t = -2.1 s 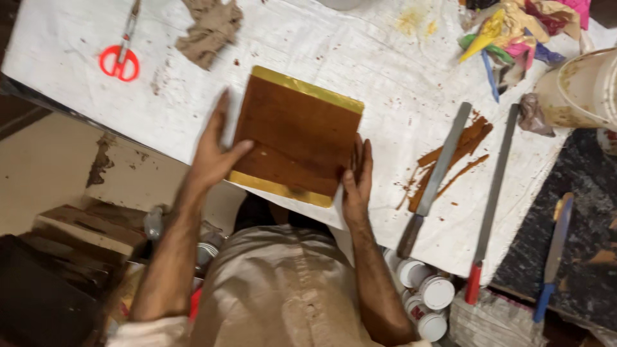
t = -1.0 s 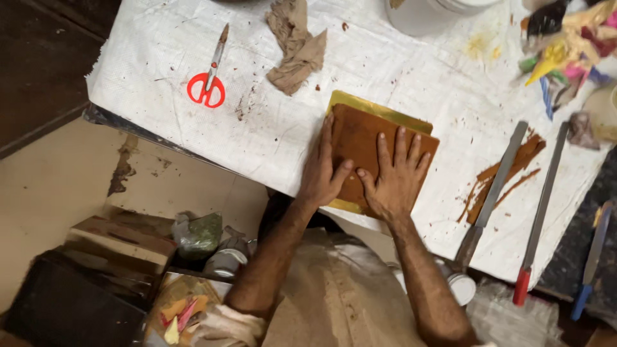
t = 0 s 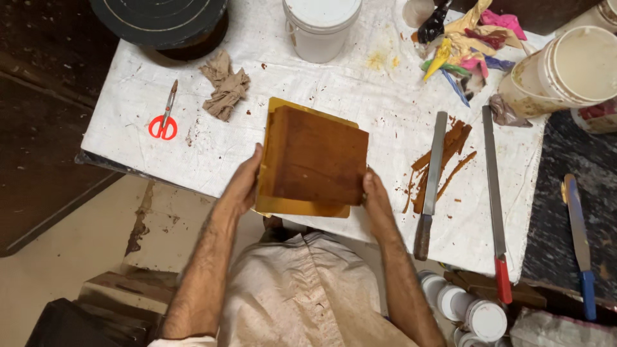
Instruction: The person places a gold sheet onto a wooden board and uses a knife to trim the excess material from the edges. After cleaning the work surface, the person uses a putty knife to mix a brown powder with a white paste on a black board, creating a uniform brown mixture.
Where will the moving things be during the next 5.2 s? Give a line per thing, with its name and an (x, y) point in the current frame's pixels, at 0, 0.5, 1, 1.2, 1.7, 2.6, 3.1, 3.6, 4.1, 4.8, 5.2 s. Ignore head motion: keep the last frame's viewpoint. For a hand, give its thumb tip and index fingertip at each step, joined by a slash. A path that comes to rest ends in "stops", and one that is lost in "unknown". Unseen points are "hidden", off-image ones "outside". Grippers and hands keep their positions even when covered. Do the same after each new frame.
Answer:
brown square cake on gold board: (316, 159) (291, 170) (164, 54) (180, 34) (192, 26) stops
beige rag: (225, 87) (225, 87) (200, 106) (199, 112) (239, 129) (192, 116) stops
long knife with dark wooden handle: (432, 183) (432, 183) (432, 183) (432, 183) (432, 183) (387, 178) (396, 91) (389, 77) stops
long knife with red handle: (496, 202) (496, 202) (496, 202) (496, 202) (496, 202) (496, 202) (496, 202) (488, 207) (488, 262) (485, 229) (515, 302)
brown cake trimmings: (442, 162) (442, 162) (442, 162) (442, 162) (442, 162) (442, 162) (442, 162) (455, 173) (400, 194) (374, 171) (374, 171)
left hand: (257, 145)/(277, 152) (225, 170)/(257, 167) (84, 74)/(124, 63) (114, 77)/(147, 68) (185, 154)/(216, 142) (236, 153)/(238, 137) (336, 200)/(332, 187) (455, 206)/(436, 166) (396, 170)/(404, 157) (322, 178)/(321, 166) (455, 213)/(450, 200)
right hand: (369, 173)/(373, 166) (275, 182)/(277, 135) (213, 120)/(215, 89) (216, 119)/(219, 108) (251, 132)/(246, 139) (374, 242)/(369, 239) (428, 132)/(439, 115) (486, 268)/(502, 260) (473, 314)/(483, 303) (459, 277)/(470, 273) outside

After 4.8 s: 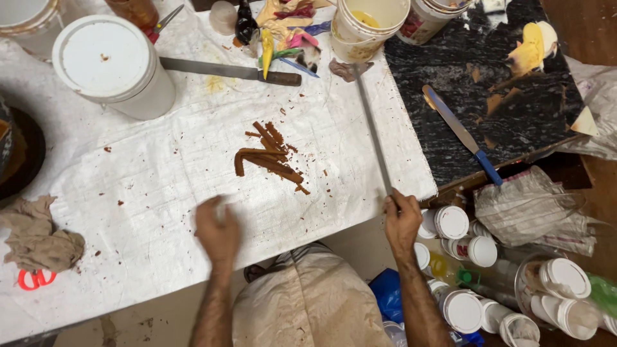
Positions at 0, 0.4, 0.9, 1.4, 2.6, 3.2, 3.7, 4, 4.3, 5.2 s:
beige rag: (40, 238) (40, 238) (40, 238) (40, 238) (40, 238) (40, 238) (50, 251) (55, 262) (96, 275) (263, 114)
red-handled scissors: (37, 279) (37, 279) (37, 279) (37, 279) (37, 279) (37, 279) (37, 279) (37, 279) (37, 279) (18, 307)
long knife with red handle: (378, 149) (433, 184) (446, 166) (448, 161) (340, 144) (313, 150) (320, 159) (239, 178) (238, 158) (181, 161)
left hand: (229, 207)/(222, 198) (354, 152)/(343, 145) (329, 92)/(319, 90) (351, 127)/(346, 127) (178, 219)/(171, 213) (79, 300)/(38, 319) (84, 244)/(60, 251) (69, 268)/(64, 266) (92, 279)/(98, 270) (69, 298)/(39, 301)
right hand: (388, 197)/(393, 188) (432, 244)/(439, 236) (447, 225)/(450, 217) (449, 216)/(453, 208) (369, 186)/(368, 180) (348, 198)/(340, 187) (347, 207)/(343, 195) (293, 212)/(288, 203) (286, 185)/(286, 190) (227, 155)/(218, 151)

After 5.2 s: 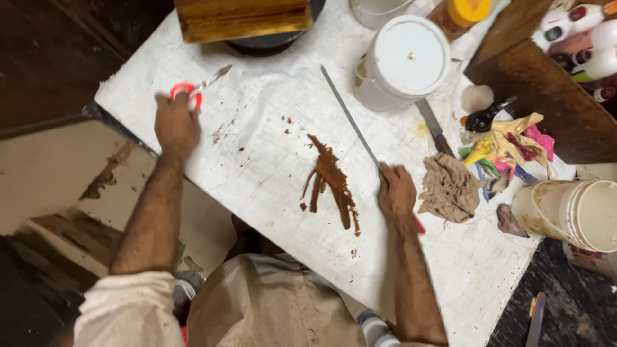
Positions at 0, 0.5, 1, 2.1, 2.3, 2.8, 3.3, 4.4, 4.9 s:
beige rag: (449, 188) (449, 188) (449, 188) (449, 188) (449, 188) (449, 188) (449, 188) (302, 238) (291, 233)
red-handled scissors: (195, 92) (190, 77) stops
long knife with red handle: (364, 143) (388, 205) (322, 190) (357, 183) (308, 155) (236, 244) (325, 266) (323, 138) (323, 138)
brown cake trimmings: (330, 181) (330, 181) (310, 177) (199, 224) (189, 226) (194, 218) (214, 209) hidden hidden
dark metal baking tray: hidden hidden hidden (199, 212) (190, 212) (191, 209) (209, 205) hidden hidden
left hand: (196, 109)/(186, 89) (182, 165)/(180, 164) (205, 173)/(207, 172) (154, 259)/(170, 256) (146, 259)/(163, 257) (140, 251)/(162, 249) (172, 203)/(186, 209) (278, 232)/(302, 213) (259, 209)/(287, 202)
right hand: (381, 172)/(380, 163) (406, 259)/(410, 250) (333, 248)/(337, 239) (361, 215)/(366, 203) (331, 192)/(329, 182) (294, 272)/(269, 252) (360, 318)/(351, 288) (322, 253)/(323, 242) (284, 296)/(287, 251)

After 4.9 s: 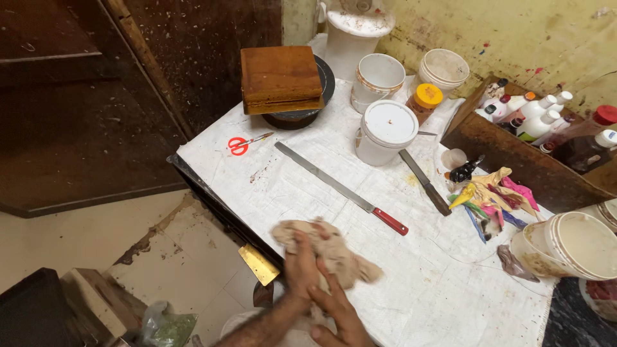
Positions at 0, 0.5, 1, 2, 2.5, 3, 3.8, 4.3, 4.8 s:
brown square cake on gold board: (281, 77) (281, 77) (281, 77) (286, 131) (363, 289) (388, 291) (384, 259) stops
black cake turntable: (304, 106) (304, 106) (304, 106) (331, 105) (427, 304) (444, 336) (440, 318) stops
beige rag: (326, 253) (349, 273) (274, 228) (295, 214) (307, 206) hidden hidden hidden hidden
left hand: (301, 232)/(321, 229) (357, 278)/(361, 278) (274, 197)/(269, 202) (223, 82)/(243, 99) (340, 224)/(346, 235) (398, 295)/(388, 294) outside outside outside
right hand: (321, 309)/(320, 275) (348, 270)/(328, 256) (289, 245)/(284, 235) (317, 198)/(333, 182) outside outside outside outside outside

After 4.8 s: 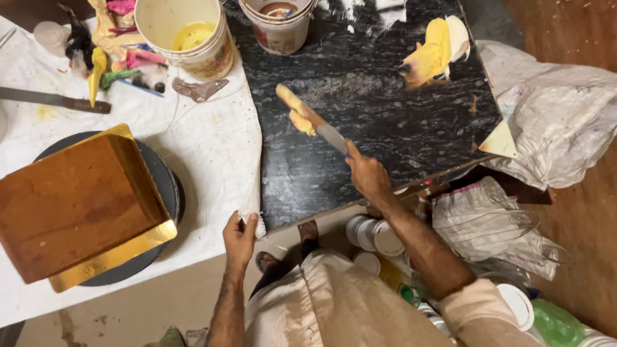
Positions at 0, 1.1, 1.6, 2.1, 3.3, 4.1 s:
blue-handled palette knife: (321, 127) (362, 191) outside (373, 78) (495, 106) (467, 96)
left hand: (257, 217)/(256, 222) (283, 234)/(266, 218) (278, 234)/(266, 219) (286, 226)/(276, 211) (295, 226)/(274, 208) (297, 227)/(278, 210)
right hand: (349, 163)/(350, 143) (378, 208)/(374, 211) (405, 38)/(402, 13) (387, 105)/(379, 110) (471, 146)/(487, 129) (458, 133)/(468, 111)

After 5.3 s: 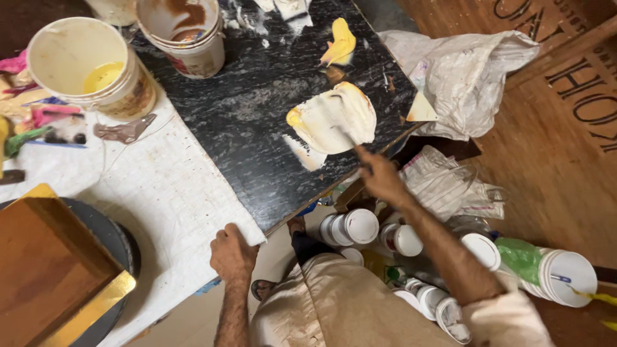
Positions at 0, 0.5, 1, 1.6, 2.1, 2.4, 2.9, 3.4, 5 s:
blue-handled palette knife: (349, 138) (311, 192) (314, 34) (273, 9) (303, 69) (357, 141) (328, 30) (287, 24) hidden
left hand: (258, 244)/(236, 236) (256, 249)/(236, 240) (246, 248)/(232, 239) (246, 247)/(243, 246) (255, 250)/(234, 237) (258, 242)/(240, 234) (251, 246)/(233, 235) (265, 242)/(239, 232) (266, 239)/(242, 226)
right hand: (361, 171)/(357, 143) (327, 214)/(319, 206) (362, 80)/(347, 57) (294, 29)/(287, 8) (346, 103)/(338, 86) (385, 178)/(376, 155) (369, 76)/(361, 56) (308, 34)/(300, 25) (391, 149)/(396, 148)

